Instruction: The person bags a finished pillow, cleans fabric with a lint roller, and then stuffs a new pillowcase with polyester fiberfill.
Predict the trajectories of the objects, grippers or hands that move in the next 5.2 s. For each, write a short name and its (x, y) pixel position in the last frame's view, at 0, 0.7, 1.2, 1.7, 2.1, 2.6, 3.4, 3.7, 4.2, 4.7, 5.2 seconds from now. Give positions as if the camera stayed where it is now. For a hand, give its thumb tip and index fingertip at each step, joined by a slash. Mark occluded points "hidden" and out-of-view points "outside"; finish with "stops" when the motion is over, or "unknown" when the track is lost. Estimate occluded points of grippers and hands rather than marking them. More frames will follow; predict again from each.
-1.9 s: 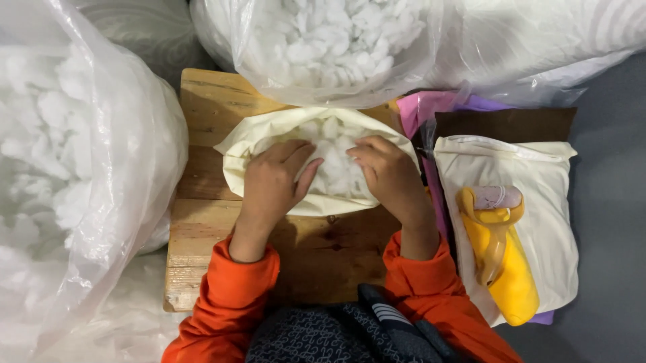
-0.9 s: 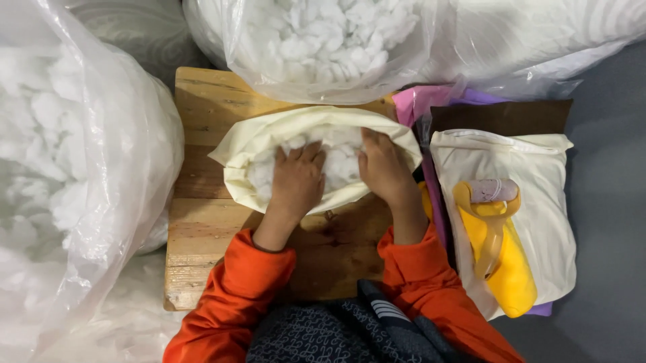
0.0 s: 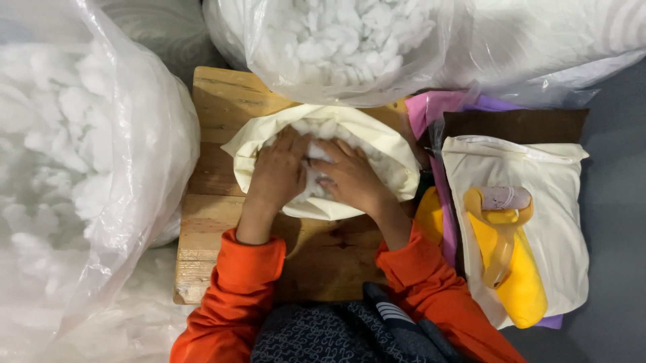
cream fabric pillowcase: (323, 161) (319, 164) (322, 160) (313, 156) (301, 155) (316, 155) (322, 185) stops
clump of white fiberfill: hidden hidden hidden hidden (301, 62) (354, 45) (317, 161) (321, 160) (331, 199) (330, 203) (338, 215)
left hand: (299, 165)/(309, 139) (292, 161)/(301, 149) (321, 180)/(323, 175) (313, 151)/(316, 145) (306, 145)/(309, 138) (320, 159)/(315, 136) (332, 174)/(324, 145) (299, 177)/(290, 155) (329, 189)/(328, 174) (325, 218)/(325, 173) (346, 227)/(327, 164)
right hand: (321, 184)/(316, 170) (320, 197)/(316, 196) (344, 165)/(340, 166) (330, 69)/(329, 20) (305, 91)/(291, 61) (372, 70)/(385, 56) (335, 174)/(332, 158) (361, 162)/(347, 145) (353, 225)/(349, 183) (364, 203)/(370, 174) (354, 216)/(351, 193)

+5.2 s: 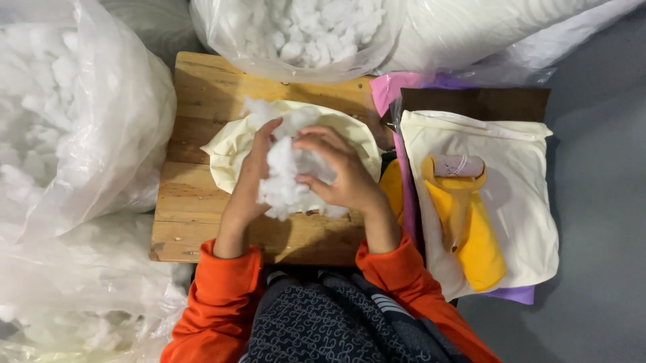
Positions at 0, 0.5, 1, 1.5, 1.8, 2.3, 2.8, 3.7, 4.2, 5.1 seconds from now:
cream fabric pillowcase: (293, 156) (293, 156) (293, 156) (293, 156) (293, 156) (294, 157) (294, 154) (279, 150) (294, 153) (290, 145)
clump of white fiberfill: (288, 166) (307, 160) (296, 161) (297, 157) (300, 161) (296, 161) (299, 164) (296, 165) (298, 156) (295, 149)
left hand: (297, 179)/(277, 120) (280, 169)/(267, 120) (282, 195)/(265, 129) (252, 169)/(257, 135) (289, 198)/(294, 155) (304, 186)/(310, 135) (302, 174)/(307, 145) (264, 172)/(273, 148) (254, 155)/(254, 127) (284, 162)/(285, 138)
right hand: (303, 168)/(297, 145) (342, 153)/(333, 118) (335, 143)/(323, 112) (350, 151)/(337, 122) (319, 196)/(304, 167) (316, 173)/(304, 156) (329, 179)/(310, 157) (342, 167)/(326, 148) (343, 157)/(330, 138) (318, 163)/(311, 149)

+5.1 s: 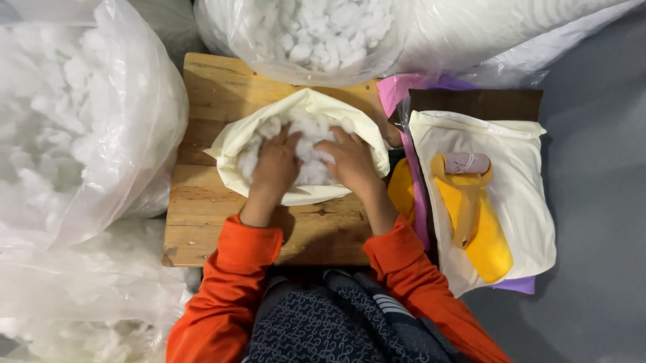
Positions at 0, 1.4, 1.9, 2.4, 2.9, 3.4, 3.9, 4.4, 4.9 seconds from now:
cream fabric pillowcase: (301, 147) (309, 159) (293, 146) (293, 151) (307, 158) (311, 167) (312, 168) (319, 167) (314, 173)
left hand: (295, 165)/(296, 140) (235, 169)/(237, 162) (286, 142)/(291, 131) (263, 159)/(257, 158) (281, 166)/(278, 165) (222, 171)/(219, 168) (257, 199)/(258, 166) (209, 173)/(198, 138) (234, 175)/(223, 148)
right hand: (329, 164)/(322, 151) (387, 137)/(383, 132) (312, 156)/(305, 137) (320, 136)/(322, 137) (325, 168)/(321, 165) (399, 146)/(388, 144) (379, 147)/(372, 150) (426, 134)/(403, 135) (413, 141)/(398, 145)

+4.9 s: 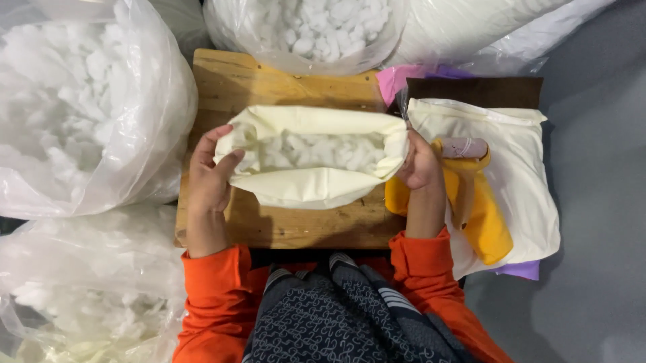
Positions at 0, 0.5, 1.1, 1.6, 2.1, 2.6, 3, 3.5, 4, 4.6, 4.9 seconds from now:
cream fabric pillowcase: (314, 156) (312, 154) (310, 145) (302, 142) (302, 137) (299, 153) stops
clump of white fiberfill: hidden hidden hidden hidden (317, 21) (322, 112) (304, 137) (312, 147) (313, 154) (317, 153) (316, 149)
left hand: (237, 156)/(227, 131) (303, 162)/(311, 139) (306, 172)/(308, 123) (308, 149)/(304, 130) (306, 144)/(308, 122) (309, 203)/(253, 75) (280, 150)/(267, 136) (303, 155)/(301, 140) (307, 161)/(313, 139) (295, 170)/(284, 154) (320, 185)/(314, 110)
right hand: (408, 123)/(395, 128) (339, 153)/(332, 123) (367, 67)/(367, 40) (261, 3)/outside (325, 26)/outside (359, 135)/(360, 110) (347, 144)/(336, 123) (336, 159)/(326, 139) (348, 163)/(337, 155) (346, 145)/(338, 135) (320, 153)/(328, 130)

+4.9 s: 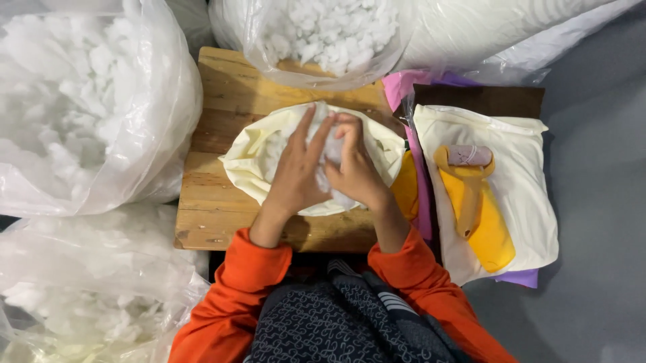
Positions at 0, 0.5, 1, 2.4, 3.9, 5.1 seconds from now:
cream fabric pillowcase: (313, 158) (313, 158) (313, 158) (313, 158) (331, 158) (349, 183)
left hand: (326, 190)/(324, 115) (294, 171)/(293, 130) (301, 173)/(295, 146) (294, 159)/(302, 146) (242, 154)/(231, 138) (254, 169)/(254, 149)
right hand: (327, 158)/(336, 136) (371, 160)/(370, 124) (374, 160)/(370, 146) (324, 159)/(316, 150) (420, 144)/(412, 141) (456, 150)/(475, 152)

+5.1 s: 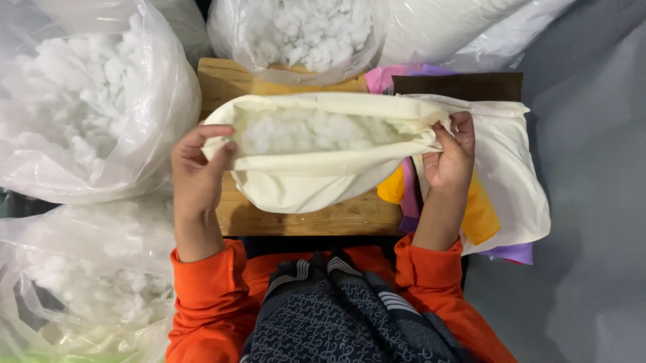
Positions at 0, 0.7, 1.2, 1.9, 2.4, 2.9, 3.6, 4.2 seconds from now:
left hand: (241, 149)/(239, 130) (263, 164)/(251, 121) (288, 154)/(290, 144) (305, 131)/(315, 110) (310, 161)/(313, 140) (232, 153)/(248, 157) (172, 127)/(207, 124) (219, 137)/(199, 125)
right hand: (428, 126)/(445, 126) (395, 134)/(400, 125) (325, 154)/(314, 122) (320, 163)/(318, 161) (327, 144)/(320, 130) (422, 121)/(408, 119) (441, 108)/(413, 107) (430, 120)/(426, 113)

